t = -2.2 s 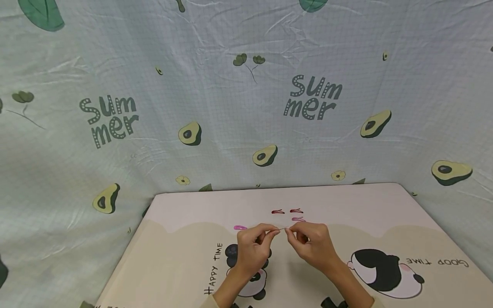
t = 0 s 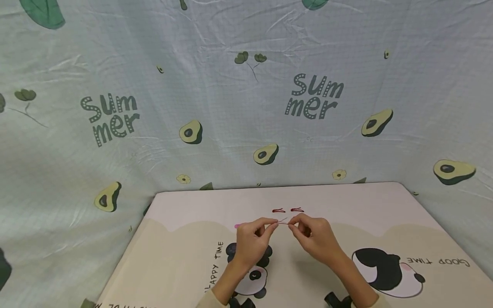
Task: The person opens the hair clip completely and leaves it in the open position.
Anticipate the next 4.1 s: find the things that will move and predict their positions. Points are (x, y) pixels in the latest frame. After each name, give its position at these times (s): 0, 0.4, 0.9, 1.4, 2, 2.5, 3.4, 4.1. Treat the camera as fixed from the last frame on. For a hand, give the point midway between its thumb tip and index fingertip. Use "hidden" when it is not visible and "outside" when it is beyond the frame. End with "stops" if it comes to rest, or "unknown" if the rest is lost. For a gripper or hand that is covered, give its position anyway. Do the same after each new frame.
pink snap hair clip: (283, 222) (286, 211) (285, 211) (281, 218) stops
left hand: (275, 224) (277, 213) (275, 211) (271, 217) (272, 219) (272, 219) (254, 213) (231, 223)
right hand: (287, 228) (290, 217) (288, 213) (285, 219) (286, 222) (286, 220) (277, 213) (244, 223)

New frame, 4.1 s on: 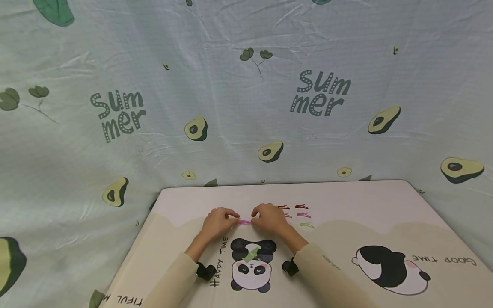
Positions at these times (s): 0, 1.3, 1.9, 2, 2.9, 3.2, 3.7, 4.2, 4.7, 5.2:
pink snap hair clip: (245, 222) (246, 223) (253, 217) (256, 216) (286, 217) (291, 217) (294, 220) (294, 224) (291, 224) (290, 222)
left hand: (235, 219) (237, 220) (245, 216) (248, 216) (277, 216) (283, 218) (286, 221) (285, 224) stops
right hand: (249, 219) (248, 222) (256, 217) (259, 216) (290, 219) (294, 219) (297, 223) (296, 225) stops

